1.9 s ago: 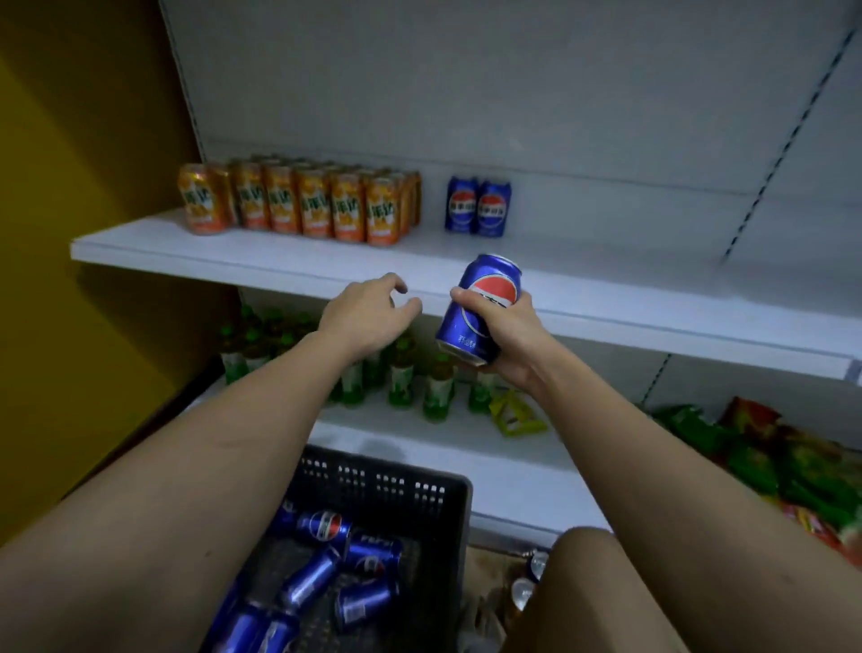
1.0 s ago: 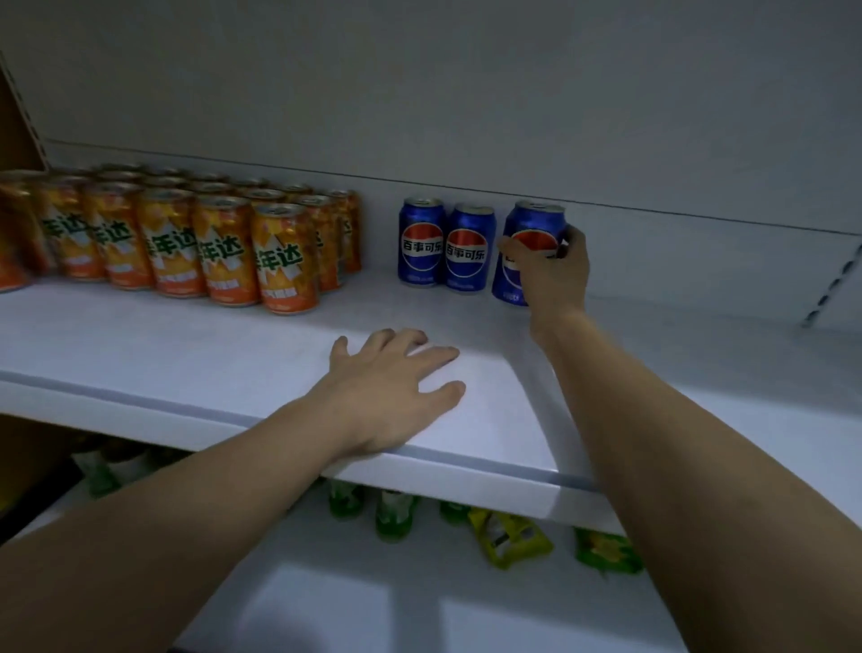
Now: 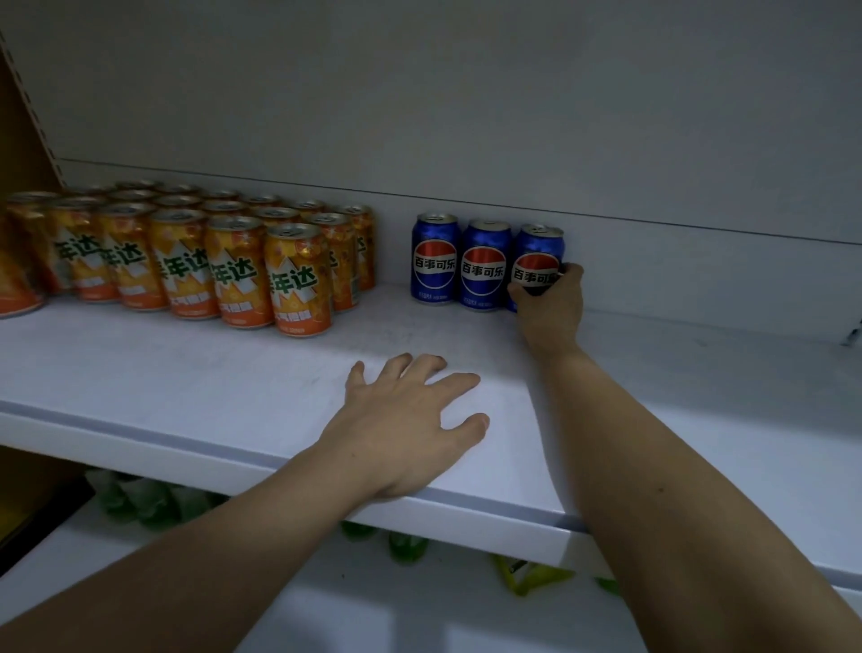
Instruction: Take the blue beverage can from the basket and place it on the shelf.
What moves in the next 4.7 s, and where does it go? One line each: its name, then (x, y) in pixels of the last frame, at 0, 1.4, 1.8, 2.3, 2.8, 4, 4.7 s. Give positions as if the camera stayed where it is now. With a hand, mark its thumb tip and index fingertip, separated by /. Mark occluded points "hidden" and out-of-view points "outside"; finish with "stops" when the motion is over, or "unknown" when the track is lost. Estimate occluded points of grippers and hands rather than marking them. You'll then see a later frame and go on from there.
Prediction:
blue Pepsi can: outside outside outside outside outside (643, 410) (603, 282)
left hand: (481, 409)/(480, 368) outside outside outside outside (502, 425)/(491, 388) (532, 402)/(522, 371)
right hand: (511, 288)/(549, 273) outside outside outside outside (621, 381)/(682, 341) (581, 256)/(618, 261)

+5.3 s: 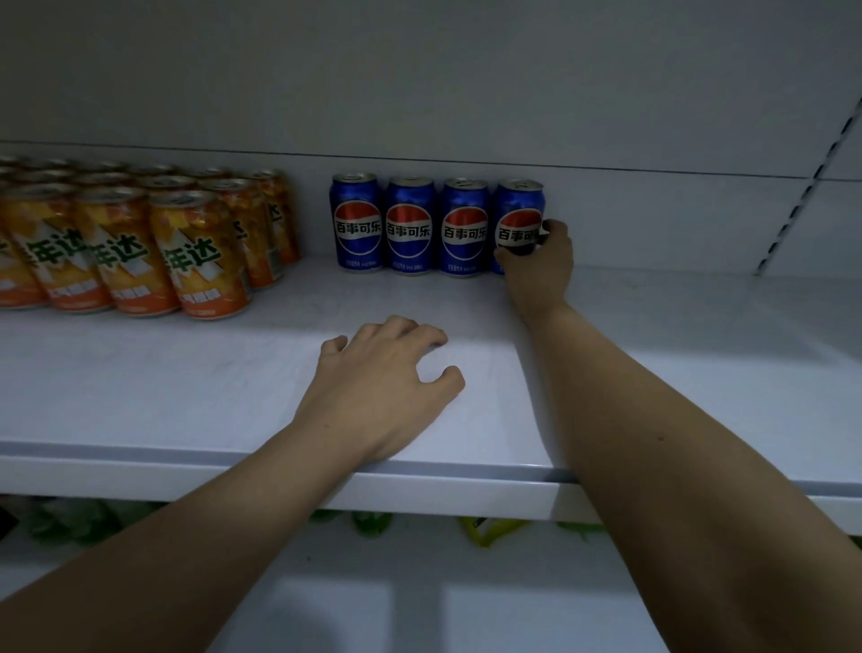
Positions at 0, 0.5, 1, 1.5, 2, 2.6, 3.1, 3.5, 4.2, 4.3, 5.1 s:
blue Pepsi can: outside outside outside outside outside outside outside outside (612, 310) (608, 303) (574, 234)
left hand: (454, 360)/(450, 329) (412, 370)/(395, 356) outside outside outside outside outside outside (463, 386)/(446, 345) (484, 369)/(464, 341) (498, 344)/(488, 311)
right hand: (498, 252)/(542, 228) (494, 336)/(505, 353) outside outside outside outside outside outside (556, 291)/(612, 248) (561, 284)/(616, 244) (544, 233)/(596, 210)

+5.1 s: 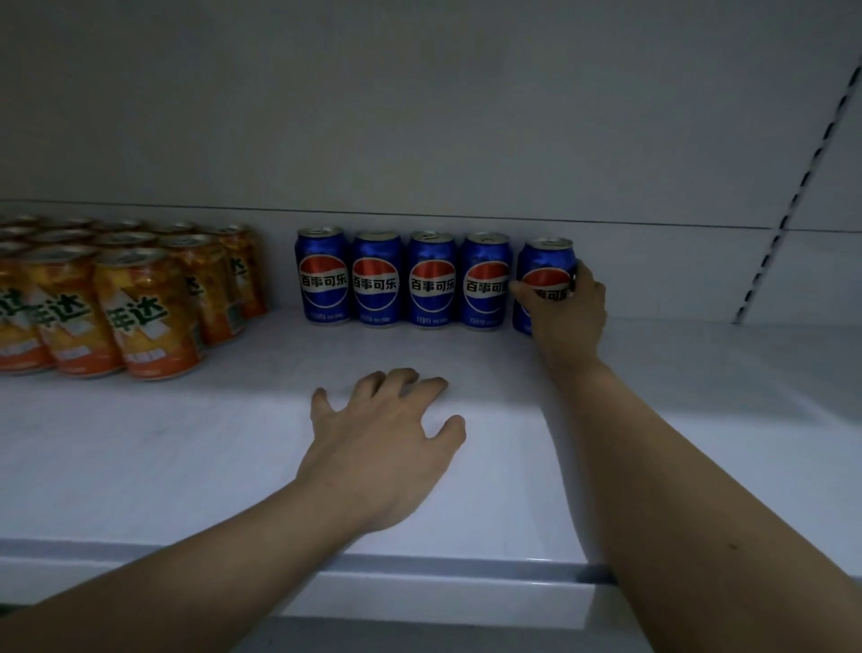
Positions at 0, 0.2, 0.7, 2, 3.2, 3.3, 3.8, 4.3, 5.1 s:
blue Pepsi can: outside outside outside outside outside outside outside hidden (583, 301)
left hand: (456, 408)/(449, 369) (456, 408)/(449, 372) (453, 409)/(443, 374) outside outside outside outside (126, 635)/(200, 527) (427, 438)/(425, 394)
right hand: (512, 285)/(566, 261) (524, 303)/(556, 268) (535, 312)/(562, 280) outside outside outside unknown

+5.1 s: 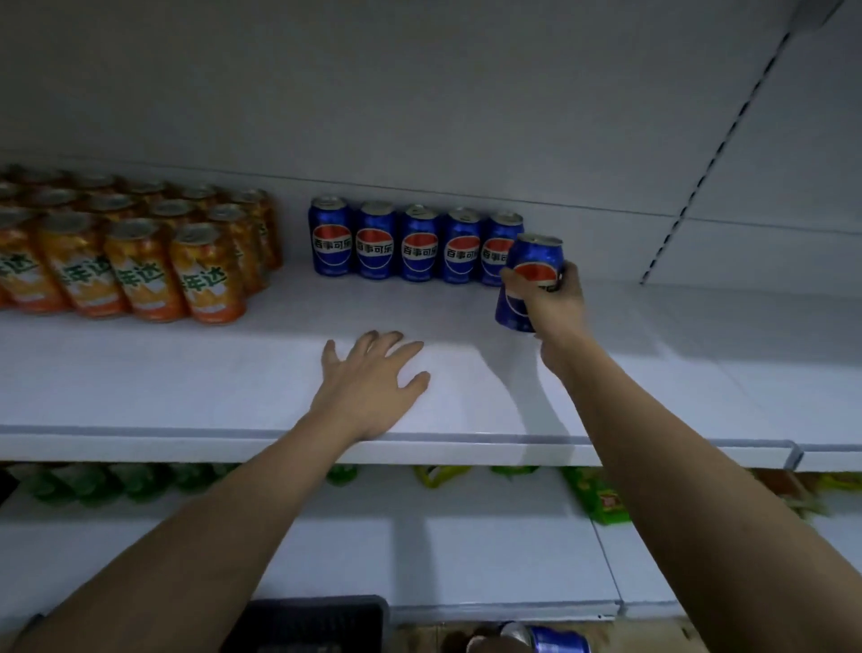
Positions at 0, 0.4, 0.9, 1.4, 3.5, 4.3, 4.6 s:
blue Pepsi can: (529, 283) (542, 255) stops
blue Pepsi can: hidden hidden hidden hidden outside outside (236, 640)
left hand: (424, 369)/(419, 339) (424, 369)/(418, 334) (424, 368)/(417, 336) (387, 420)/(386, 401) outside outside (153, 535)/(162, 475)
right hand: (502, 277)/(536, 264) (516, 244)/(550, 241) (543, 289)/(542, 289) (458, 421)/(465, 440) outside outside outside/(192, 621)

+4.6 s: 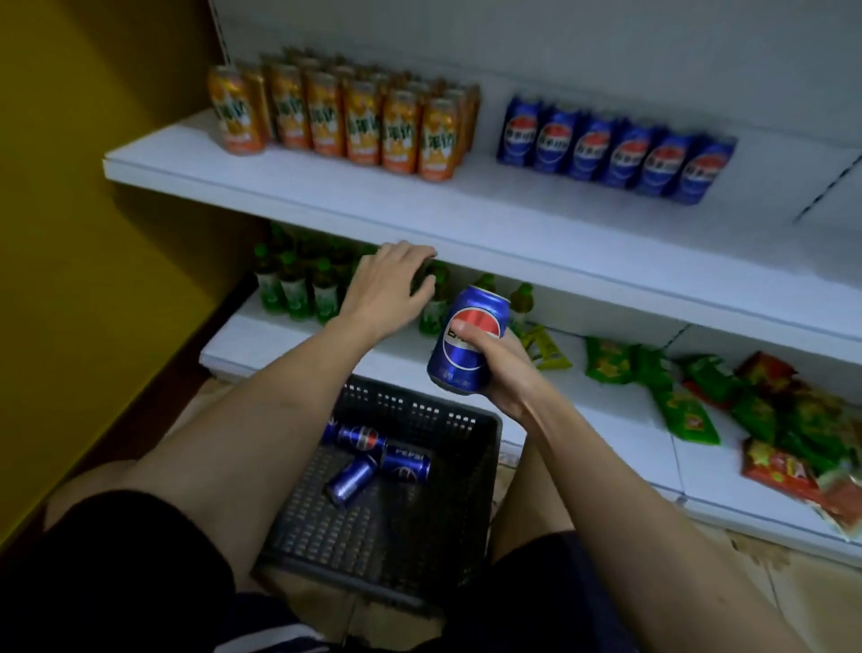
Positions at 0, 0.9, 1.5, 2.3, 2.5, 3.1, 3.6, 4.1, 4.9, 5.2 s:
blue Pepsi can: (469, 339) (531, 170) (516, 144) stops
blue Pepsi can: (350, 479) (350, 479) (350, 479) (350, 479) (350, 479) (350, 479) (350, 479) (355, 479) (370, 492) (384, 452)
left hand: (430, 274)/(430, 248) (499, 233)/(492, 208) (497, 232)/(492, 205) (498, 232)/(478, 230) (478, 241)/(457, 250) (354, 404)/(352, 414) (333, 477)/(334, 490) (302, 484)/(302, 499) (320, 472)/(324, 480) (345, 435)/(349, 440)
right hand: (442, 328)/(450, 320) (515, 163)/(542, 154) (498, 143)/(532, 136) (514, 235)/(526, 239) (493, 277)/(494, 284) (392, 444)/(401, 447) (365, 526)/(371, 530) (337, 471)/(380, 487) (356, 508)/(362, 489) (383, 467)/(379, 440)

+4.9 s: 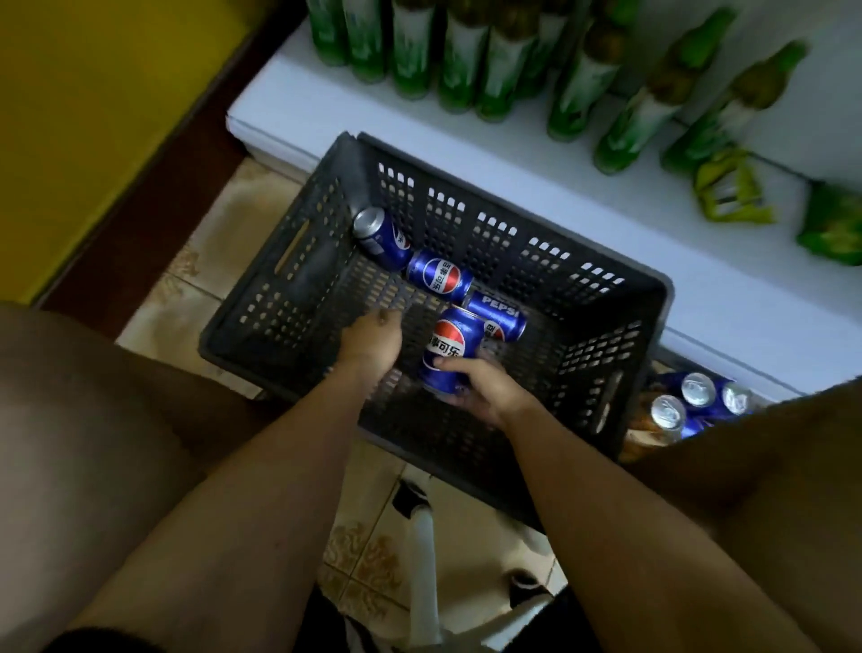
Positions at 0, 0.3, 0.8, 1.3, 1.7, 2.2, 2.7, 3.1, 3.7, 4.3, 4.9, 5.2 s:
blue Pepsi can: (451, 350) (492, 302) outside outside outside outside outside outside outside outside hidden hidden
left hand: (386, 312)/(390, 321) (436, 268)/(437, 277) outside outside outside outside outside outside outside (501, 247)/(496, 267) (462, 331)/(456, 335) (458, 324)/(459, 330)
right hand: (432, 368)/(440, 344) (493, 331)/(486, 285) outside unknown

